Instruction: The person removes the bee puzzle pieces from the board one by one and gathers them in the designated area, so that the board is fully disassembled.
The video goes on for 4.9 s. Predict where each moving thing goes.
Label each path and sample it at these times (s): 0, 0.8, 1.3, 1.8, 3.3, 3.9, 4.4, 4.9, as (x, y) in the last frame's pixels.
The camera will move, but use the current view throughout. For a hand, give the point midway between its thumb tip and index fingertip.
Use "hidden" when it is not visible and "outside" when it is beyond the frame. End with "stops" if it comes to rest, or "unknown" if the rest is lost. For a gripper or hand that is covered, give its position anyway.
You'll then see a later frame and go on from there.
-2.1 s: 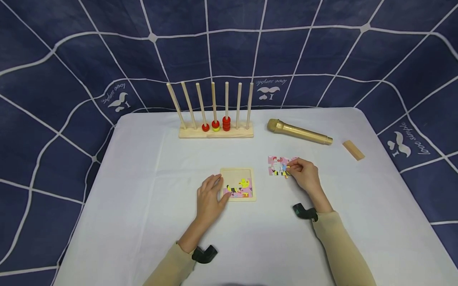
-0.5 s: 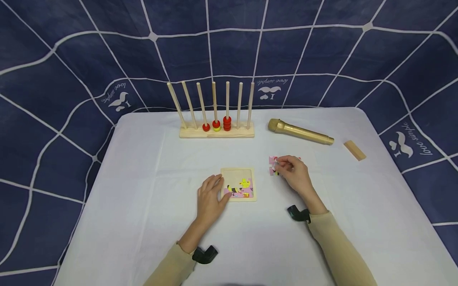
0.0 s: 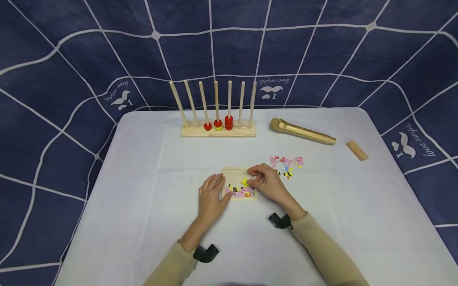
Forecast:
puzzle piece with yellow bee face: (245, 183) (247, 183) (247, 183) (247, 183) (276, 170) (300, 169) stops
right hand: (246, 178) (243, 186) (243, 187) (243, 186) (276, 167) (303, 167) stops

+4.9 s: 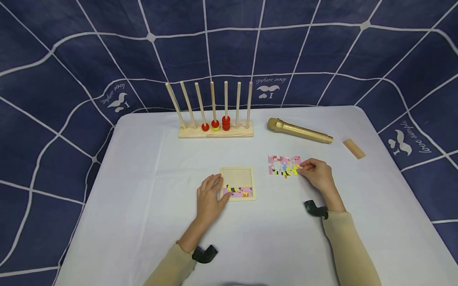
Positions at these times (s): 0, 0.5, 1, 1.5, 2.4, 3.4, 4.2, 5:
pink corner puzzle piece with bee tail: (228, 191) (228, 191) (228, 191) (228, 191) (228, 191) (228, 191) (227, 192) (260, 178)
right hand: (301, 169) (301, 169) (287, 162) (247, 173) (226, 188) (226, 193) (228, 190) (259, 175)

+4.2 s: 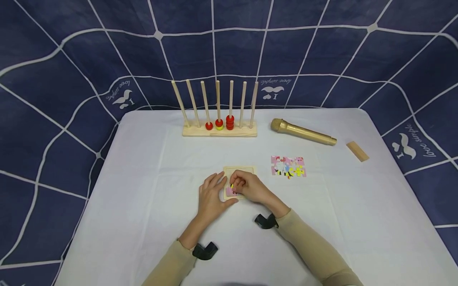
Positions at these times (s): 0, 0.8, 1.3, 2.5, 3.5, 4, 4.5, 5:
pink corner puzzle piece with bee tail: (230, 191) (264, 178) (279, 178) stops
right hand: (232, 189) (262, 175) (281, 176) (280, 179) (236, 184) (234, 188) stops

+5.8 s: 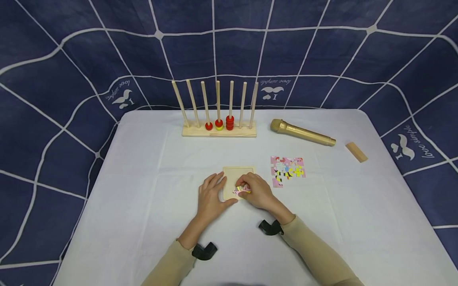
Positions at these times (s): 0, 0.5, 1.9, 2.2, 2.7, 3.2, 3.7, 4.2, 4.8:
pink edge puzzle piece with bee belly: (240, 190) (239, 190) (293, 179) (291, 181) stops
right hand: (235, 193) (237, 191) (293, 176) (291, 179) (291, 181) (291, 181) (288, 174) (252, 180) (245, 187)

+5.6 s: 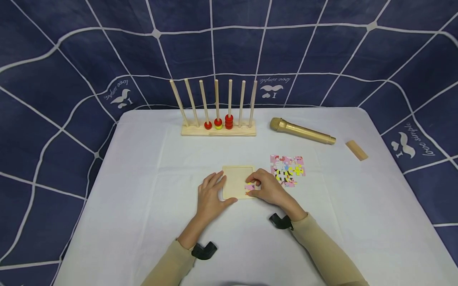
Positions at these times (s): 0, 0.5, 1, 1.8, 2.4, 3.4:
pink corner puzzle piece with honey pot: (250, 188) (249, 188) (249, 188) (249, 187) (277, 176) hidden
right hand: (245, 191) (245, 193) (245, 191) (246, 187) (277, 174) unknown

